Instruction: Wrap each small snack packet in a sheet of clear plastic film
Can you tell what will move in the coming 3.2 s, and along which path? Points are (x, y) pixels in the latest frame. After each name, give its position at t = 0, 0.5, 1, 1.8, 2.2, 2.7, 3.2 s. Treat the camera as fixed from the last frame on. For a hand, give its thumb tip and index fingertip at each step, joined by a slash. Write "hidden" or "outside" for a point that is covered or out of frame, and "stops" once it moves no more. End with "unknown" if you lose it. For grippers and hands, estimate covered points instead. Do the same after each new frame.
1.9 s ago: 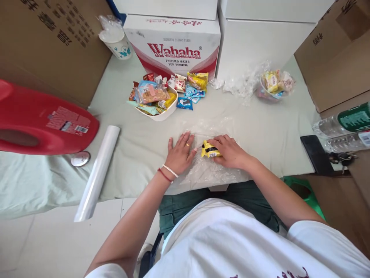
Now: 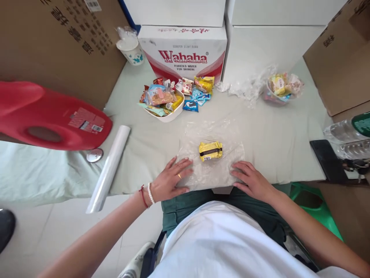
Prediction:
yellow snack packet with black stripe: (210, 151) (210, 151) (210, 151) (208, 145) (207, 146) (198, 143) (226, 140)
clear plastic film sheet: (210, 158) (206, 145) (204, 144) (208, 143) (215, 147) (198, 140) (230, 134)
left hand: (186, 185)/(191, 173) (185, 142)/(184, 145) (188, 143)/(185, 141) (211, 150)/(215, 150) (210, 161)/(215, 152) (198, 173)/(202, 163) (179, 172)/(181, 167)
right hand: (234, 182)/(228, 175) (235, 141)/(231, 141) (206, 129)/(205, 127) (213, 161)/(204, 157) (224, 144)/(225, 146) (194, 144)/(198, 141) (231, 140)/(225, 134)

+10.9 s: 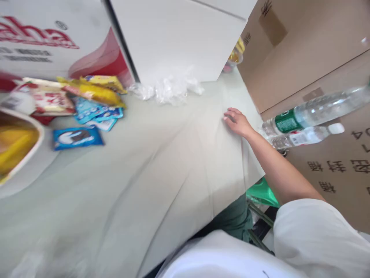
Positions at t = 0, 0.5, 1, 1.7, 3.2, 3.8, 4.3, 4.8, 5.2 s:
clear plastic film sheet: hidden (152, 187) (133, 219) (141, 214) (165, 196) (159, 186) (170, 180) (157, 179) (148, 210)
right hand: (223, 119)/(224, 117) (160, 190)/(165, 164) (146, 206)/(153, 184) (174, 183)/(163, 181) (203, 169)/(196, 167) (156, 210)/(150, 183) (147, 211)/(134, 192) (158, 217)/(143, 199) (157, 151)/(160, 151)

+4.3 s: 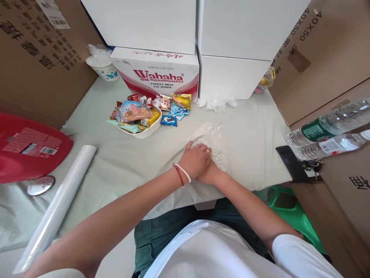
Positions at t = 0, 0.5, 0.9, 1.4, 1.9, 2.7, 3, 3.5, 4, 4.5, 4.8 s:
golden yellow snack packet: (181, 101) (181, 101) (181, 101) (182, 100) (192, 157) (194, 156) (194, 156) (194, 156) (194, 156) (188, 157) (189, 155)
clear plastic film sheet: (207, 147) (198, 148) (196, 151) (190, 161) (190, 161) (190, 161) (189, 161) (191, 151) (189, 155) (183, 156) (185, 155)
left hand: (209, 155)/(211, 154) (174, 161)/(178, 146) (170, 156)/(177, 152) (171, 158)/(177, 151) (169, 171)/(176, 150) (161, 198)/(179, 175) (174, 183)/(179, 178) (165, 152)/(158, 145) (174, 152)/(163, 145) (165, 151)/(163, 151) (163, 149)/(160, 150)
right hand: (189, 167)/(184, 153) (194, 173)/(188, 159) (204, 127)/(204, 130) (190, 102)/(189, 99) (198, 163)/(199, 153) (206, 173)/(201, 160) (215, 177)/(210, 176) (200, 130)/(198, 127) (187, 144)/(182, 147) (190, 165)/(186, 144) (189, 169)/(176, 164)

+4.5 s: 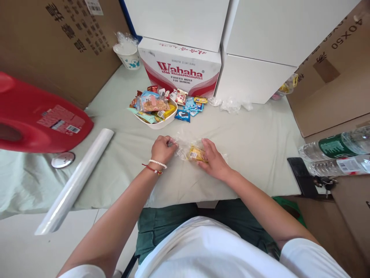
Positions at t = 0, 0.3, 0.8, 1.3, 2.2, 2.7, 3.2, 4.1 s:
golden yellow snack packet: (197, 154) (198, 152) (200, 151) (199, 151) (240, 132) (255, 107) stops
clear plastic film sheet: (194, 152) (196, 152) (207, 155) (205, 153) (240, 130) (255, 107) hidden hidden
left hand: (176, 144)/(174, 144) (175, 143)/(171, 143) (200, 155)/(205, 156) (199, 168)/(206, 157) (166, 178)/(170, 166) unknown
right hand: (199, 162)/(198, 141) (197, 166)/(185, 159) (200, 176)/(193, 163) (215, 157)/(214, 154) (239, 130)/(243, 127) (256, 101)/(258, 103) (247, 101)/(246, 97) (244, 108)/(244, 108)

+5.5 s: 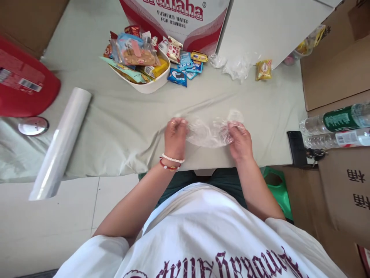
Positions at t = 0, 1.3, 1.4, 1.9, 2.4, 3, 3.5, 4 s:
clear plastic film sheet: (208, 133) (220, 142) (215, 141) (220, 145) (203, 127) (210, 124) (205, 126) (210, 126)
right hand: (228, 125)/(229, 126) (218, 118)/(222, 121) (217, 116)/(221, 120) (223, 109)/(224, 116) (222, 102)/(220, 108) (234, 100)/(233, 95) (187, 151)/(179, 142) (186, 146)/(180, 135)

